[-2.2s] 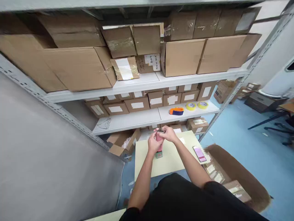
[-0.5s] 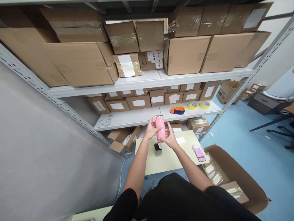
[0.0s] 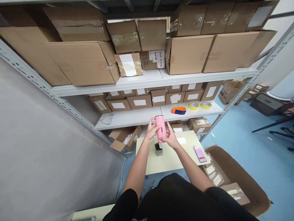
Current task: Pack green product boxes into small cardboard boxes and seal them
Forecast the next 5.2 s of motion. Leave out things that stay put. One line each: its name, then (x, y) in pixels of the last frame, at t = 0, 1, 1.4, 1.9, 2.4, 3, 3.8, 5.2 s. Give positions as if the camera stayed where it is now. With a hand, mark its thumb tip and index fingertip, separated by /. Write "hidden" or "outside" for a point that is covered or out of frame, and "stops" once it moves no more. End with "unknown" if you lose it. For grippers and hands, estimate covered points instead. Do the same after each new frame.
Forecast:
pink tumbler: (161, 129) (156, 136) (156, 140) (157, 143) (159, 147) hidden hidden hidden
left hand: (161, 125)/(153, 117) (156, 134)/(154, 124) (155, 139)/(153, 130) (157, 143)/(154, 134) (161, 153)/(159, 144) (158, 147)/(157, 144) (157, 146)/(158, 142) (157, 149)/(156, 145)
right hand: (160, 138)/(168, 122) (162, 148)/(163, 134) (160, 148)/(162, 145) (162, 145)/(164, 148) (162, 144)/(163, 147) (159, 151)/(158, 147) (159, 152)/(158, 148) (161, 149)/(160, 149)

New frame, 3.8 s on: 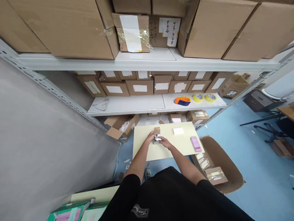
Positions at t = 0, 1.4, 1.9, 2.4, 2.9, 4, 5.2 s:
green product box: (157, 139) (157, 139) (141, 132) stops
orange and blue tape dispenser: (182, 101) (182, 101) (182, 101) (182, 101) (182, 101) (179, 101) (183, 143)
left hand: (156, 136)/(157, 132) (156, 139)/(154, 135) (139, 134)/(139, 129) unknown
right hand: (159, 142)/(157, 138) (159, 139)/(159, 139) (141, 133)/(142, 133) unknown

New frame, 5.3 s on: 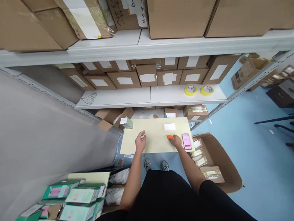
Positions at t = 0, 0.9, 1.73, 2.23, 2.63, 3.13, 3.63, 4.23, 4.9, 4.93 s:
small cardboard box with white labels: hidden outside outside outside outside outside outside outside (142, 157) (144, 154)
left hand: (145, 135)/(145, 131) (89, 210)/(83, 204) outside outside outside outside unknown

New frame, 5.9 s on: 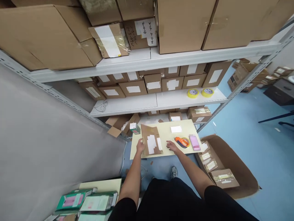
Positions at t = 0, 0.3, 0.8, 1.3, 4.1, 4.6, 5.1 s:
small cardboard box with white labels: (154, 143) (153, 139) (160, 133) (157, 135) (154, 137) stops
right hand: (167, 147)/(166, 142) (159, 156)/(157, 146) (165, 144)/(164, 140) (167, 141)/(169, 134) (162, 139)/(162, 135) (161, 139)/(161, 134) (173, 135)/(174, 128)

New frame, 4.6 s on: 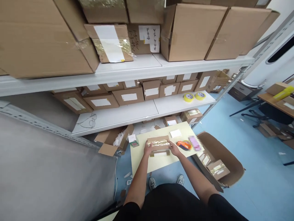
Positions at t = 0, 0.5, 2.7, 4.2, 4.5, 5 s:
orange and blue tape dispenser: (184, 145) (184, 145) (168, 145) (167, 144) (164, 144) (161, 144)
small cardboard box with white labels: (159, 145) (158, 147) (163, 150) stops
left hand: (153, 143)/(148, 139) (151, 145)/(148, 144) (158, 147)/(151, 143) (156, 143)/(157, 145) (153, 146)/(155, 148) (150, 150)/(152, 150)
right hand: (168, 146)/(166, 141) (179, 140)/(178, 132) (170, 148)/(169, 146) (168, 146)/(173, 145) (166, 146)/(170, 145) (161, 148)/(164, 144)

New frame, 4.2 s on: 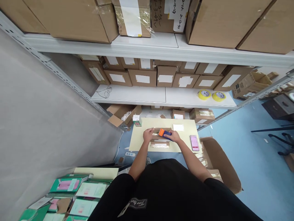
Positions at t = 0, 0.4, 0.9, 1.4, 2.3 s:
orange and blue tape dispenser: (165, 134) (163, 133) (160, 132) (159, 131) (172, 131)
left hand: (153, 129)/(155, 131) (150, 130)/(152, 133) (148, 133)/(149, 134) unknown
right hand: (164, 135)/(169, 136) (162, 134)/(167, 135) (157, 134)/(162, 132) (156, 133)/(162, 132) (170, 132)/(176, 131)

